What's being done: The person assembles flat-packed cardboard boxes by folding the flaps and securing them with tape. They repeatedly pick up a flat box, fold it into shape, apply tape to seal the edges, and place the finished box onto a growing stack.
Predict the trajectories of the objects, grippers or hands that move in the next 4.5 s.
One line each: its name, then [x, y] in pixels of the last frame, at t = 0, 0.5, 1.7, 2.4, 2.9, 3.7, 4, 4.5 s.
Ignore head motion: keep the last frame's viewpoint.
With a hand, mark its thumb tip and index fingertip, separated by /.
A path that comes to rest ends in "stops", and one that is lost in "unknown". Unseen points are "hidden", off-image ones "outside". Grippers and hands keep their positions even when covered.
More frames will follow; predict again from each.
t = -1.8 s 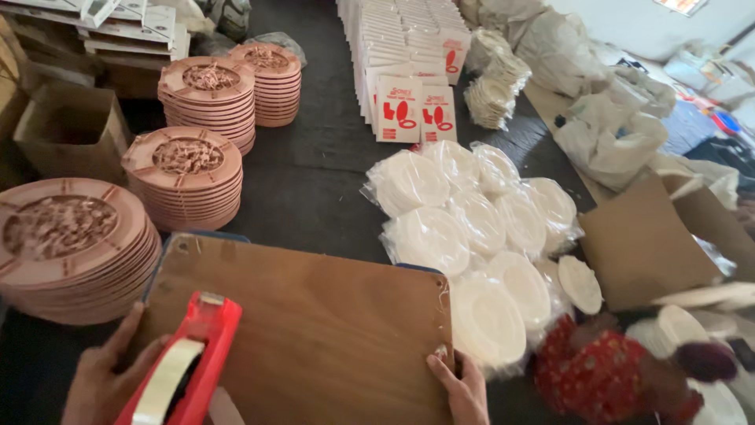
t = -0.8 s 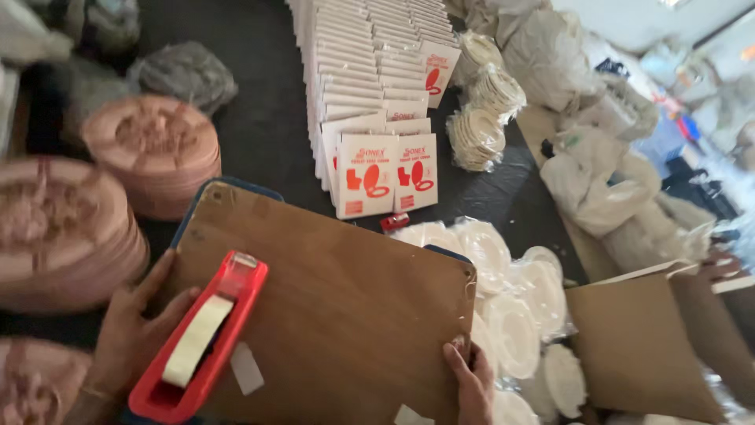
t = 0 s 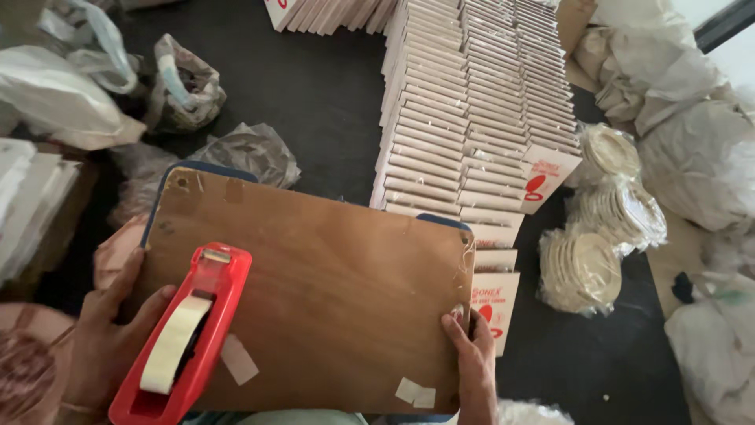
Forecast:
blue stool with wooden board top: [304, 301] [281, 257] [321, 217] [300, 272] [285, 266] [300, 223] [290, 218] [285, 218]
red tape dispenser: [183, 336] [159, 288] [256, 202] [289, 232] [276, 233] [279, 192] [269, 192] [276, 206]
white Sonex cardboard box: [281, 12] [281, 12] [281, 12] [281, 12] [281, 12] [281, 12] [142, 30] [187, 55]
left hand: [166, 297]/[140, 254] [150, 254]/[130, 224] [250, 181]/[233, 170] [303, 220]/[307, 211] [296, 225]/[306, 217] [306, 188]/[309, 184] [248, 98]/[247, 92] [213, 104]/[215, 103]
right hand: [446, 319]/[453, 308] [423, 269]/[430, 263] [417, 266]/[407, 272] [289, 351]/[285, 356] [294, 304]/[302, 301] [304, 220]/[321, 204] [299, 227]/[301, 213] [298, 242]/[307, 233]

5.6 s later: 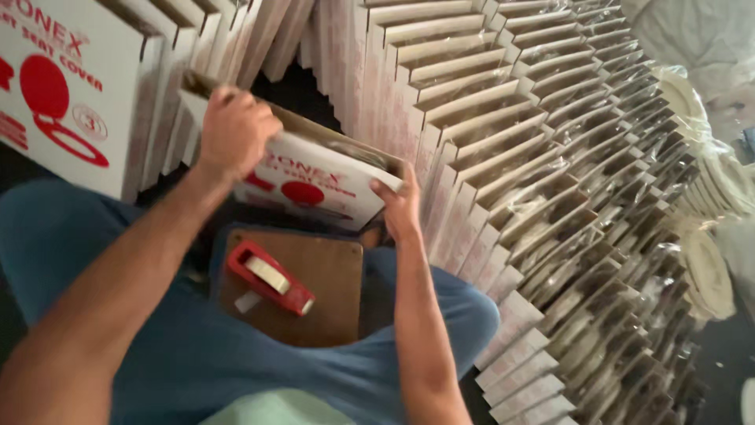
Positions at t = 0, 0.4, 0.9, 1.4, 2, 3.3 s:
white Sonex cardboard box: [301, 171] [294, 140] [257, 139] [266, 151] [270, 164] [306, 119]
left hand: [272, 131]/[277, 129] [177, 121]/[148, 101] [197, 155]/[186, 142] [218, 176]/[232, 179] [246, 185]/[234, 193] [212, 111]/[188, 95]
right hand: [372, 183]/[388, 158] [387, 154]/[393, 144] [358, 183]/[363, 168] [373, 193]/[369, 190] [321, 194]/[335, 206] [385, 154]/[391, 149]

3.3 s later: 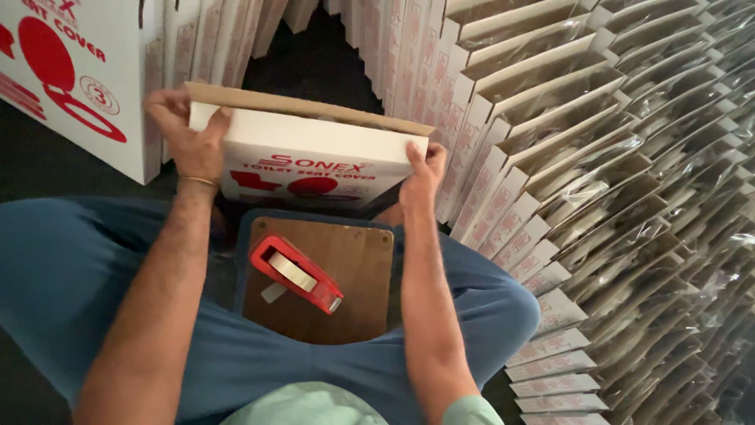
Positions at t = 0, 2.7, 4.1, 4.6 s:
white Sonex cardboard box: [313, 156] [278, 145] [287, 139] [290, 128]
left hand: [221, 105]/[194, 87] [319, 123]/[327, 92] [267, 154]/[249, 121] [268, 155]/[232, 90]
right hand: [415, 145]/[421, 138] [366, 190]/[366, 193] [359, 271]/[361, 274] [309, 190]/[311, 187]

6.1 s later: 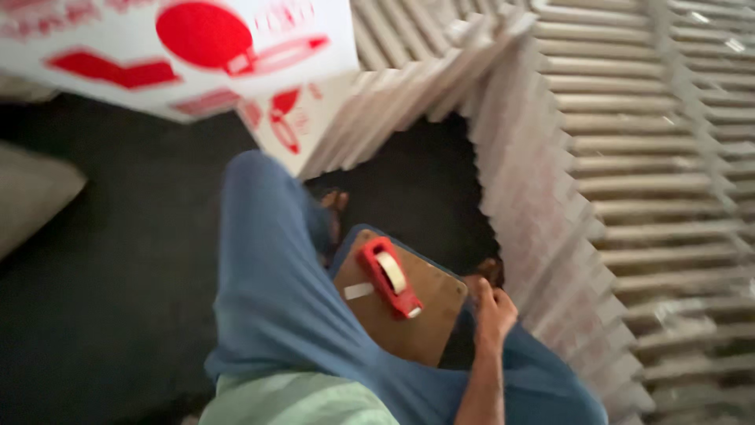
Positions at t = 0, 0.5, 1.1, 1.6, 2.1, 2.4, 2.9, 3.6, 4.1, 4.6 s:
white Sonex cardboard box: [195, 47] [90, 120] [176, 155] [212, 168] [208, 157] [182, 156] [196, 125] stops
white Sonex cardboard box: [293, 116] [293, 116] [293, 116] [298, 85] [297, 90] [286, 98] [323, 91] [335, 85] [415, 190] [408, 179]
left hand: [242, 110]/[224, 66] [172, 148]/[139, 132] [176, 161]/[154, 181] [188, 144]/[162, 151] [188, 136]/[159, 142] [188, 147]/[173, 159] outside outside [391, 109]/[374, 97] [392, 109]/[389, 99]
right hand: [485, 283]/[481, 298] [452, 281]/[450, 297] [385, 183]/[390, 189] [291, 44]/[289, 22] [289, 67]/[292, 65] [282, 62]/[289, 67] [383, 89]/[412, 50] [406, 78]/[414, 79] [502, 189]/[512, 188] [512, 189]/[512, 182]

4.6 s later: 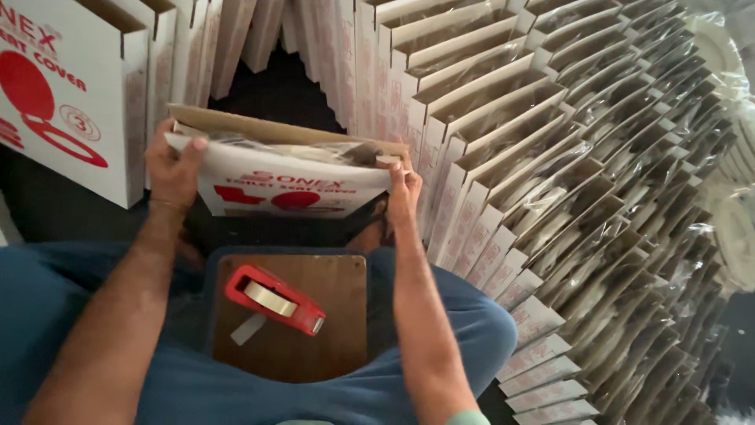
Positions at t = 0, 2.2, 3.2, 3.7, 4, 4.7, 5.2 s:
white Sonex cardboard box: [287, 175] hidden [273, 158] [273, 151] [273, 147] [273, 136] [247, 163]
right hand: [390, 167]/[388, 156] [343, 259]/[351, 260] [321, 275]/[322, 264] [339, 297]/[352, 298] [349, 269]/[353, 270] [273, 163]/[279, 161] [367, 266]/[375, 278]

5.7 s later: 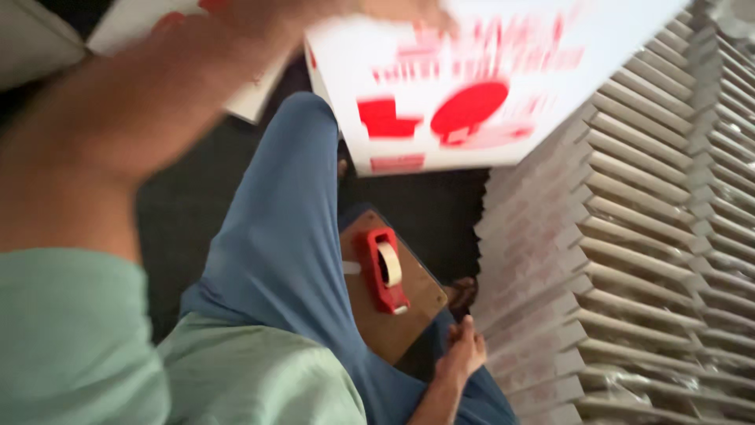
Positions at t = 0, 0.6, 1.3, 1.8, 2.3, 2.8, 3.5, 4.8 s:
white Sonex cardboard box: hidden hidden [234, 67] [229, 78] [243, 73] [216, 17] stops
white Sonex cardboard box: [369, 96] [369, 96] [369, 96] [369, 96] [369, 96] [381, 23] [447, 204] [472, 236]
right hand: [470, 320]/[465, 332] [457, 311]/[450, 321] [424, 291]/[419, 305] [424, 280]/[417, 288] [423, 276]/[422, 285] [445, 48]/[471, 29] [520, 259]/[527, 253] [465, 216]/[465, 231]

